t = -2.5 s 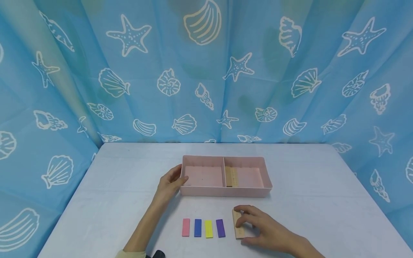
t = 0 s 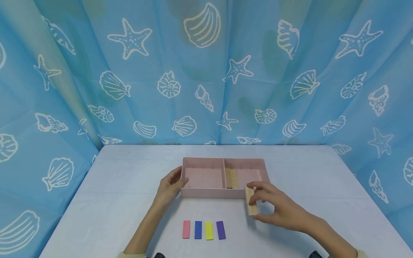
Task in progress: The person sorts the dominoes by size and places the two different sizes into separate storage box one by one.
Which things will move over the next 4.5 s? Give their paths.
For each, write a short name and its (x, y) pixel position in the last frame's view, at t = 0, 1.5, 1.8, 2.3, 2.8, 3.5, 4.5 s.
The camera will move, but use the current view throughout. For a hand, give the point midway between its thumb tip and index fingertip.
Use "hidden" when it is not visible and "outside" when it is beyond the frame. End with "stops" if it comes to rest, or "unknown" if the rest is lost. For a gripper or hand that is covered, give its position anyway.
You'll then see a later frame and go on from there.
large wooden domino: (251, 201) (240, 172) (238, 174) (235, 177) stops
right hand: (253, 209) (242, 179) (240, 180) (238, 182) (237, 182) (237, 182) (236, 178)

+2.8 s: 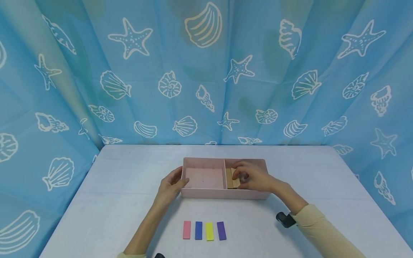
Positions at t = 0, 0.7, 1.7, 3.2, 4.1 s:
left hand: (190, 170) (190, 171) (189, 173) (189, 223) (193, 229)
right hand: (237, 182) (238, 182) (237, 179) (266, 166) (267, 169)

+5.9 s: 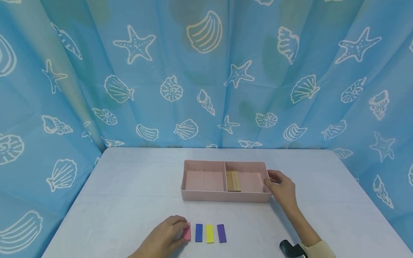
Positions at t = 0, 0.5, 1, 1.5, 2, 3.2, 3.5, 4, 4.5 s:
small pink domino: (187, 231) (191, 223) (203, 199) (213, 182) (218, 177) (221, 180) stops
left hand: (193, 230) (198, 223) (208, 200) (218, 183) (223, 177) (225, 178) stops

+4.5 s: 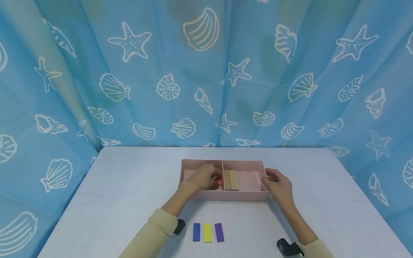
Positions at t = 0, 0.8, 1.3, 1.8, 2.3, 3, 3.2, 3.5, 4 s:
left hand: (224, 179) (217, 172) (211, 182) (204, 203) (202, 231) stops

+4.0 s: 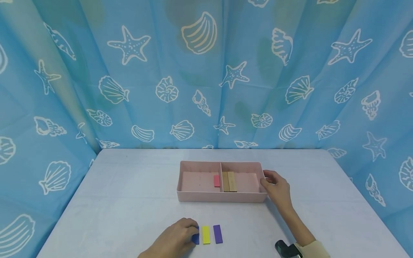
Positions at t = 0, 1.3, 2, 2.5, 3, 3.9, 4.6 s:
small blue domino: (196, 235) (197, 230) (198, 206) (206, 187) (209, 181) stops
left hand: (201, 236) (201, 230) (204, 207) (211, 189) (214, 182) (217, 180) (217, 180)

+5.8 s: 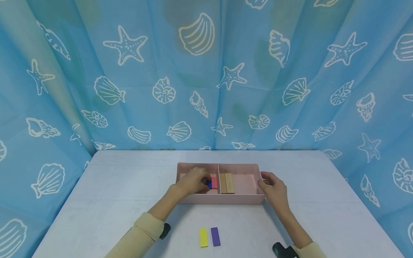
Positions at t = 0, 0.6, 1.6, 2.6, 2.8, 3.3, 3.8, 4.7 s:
left hand: (215, 182) (215, 182) (215, 183) (206, 231) (207, 237) (207, 242) (207, 239) (207, 239)

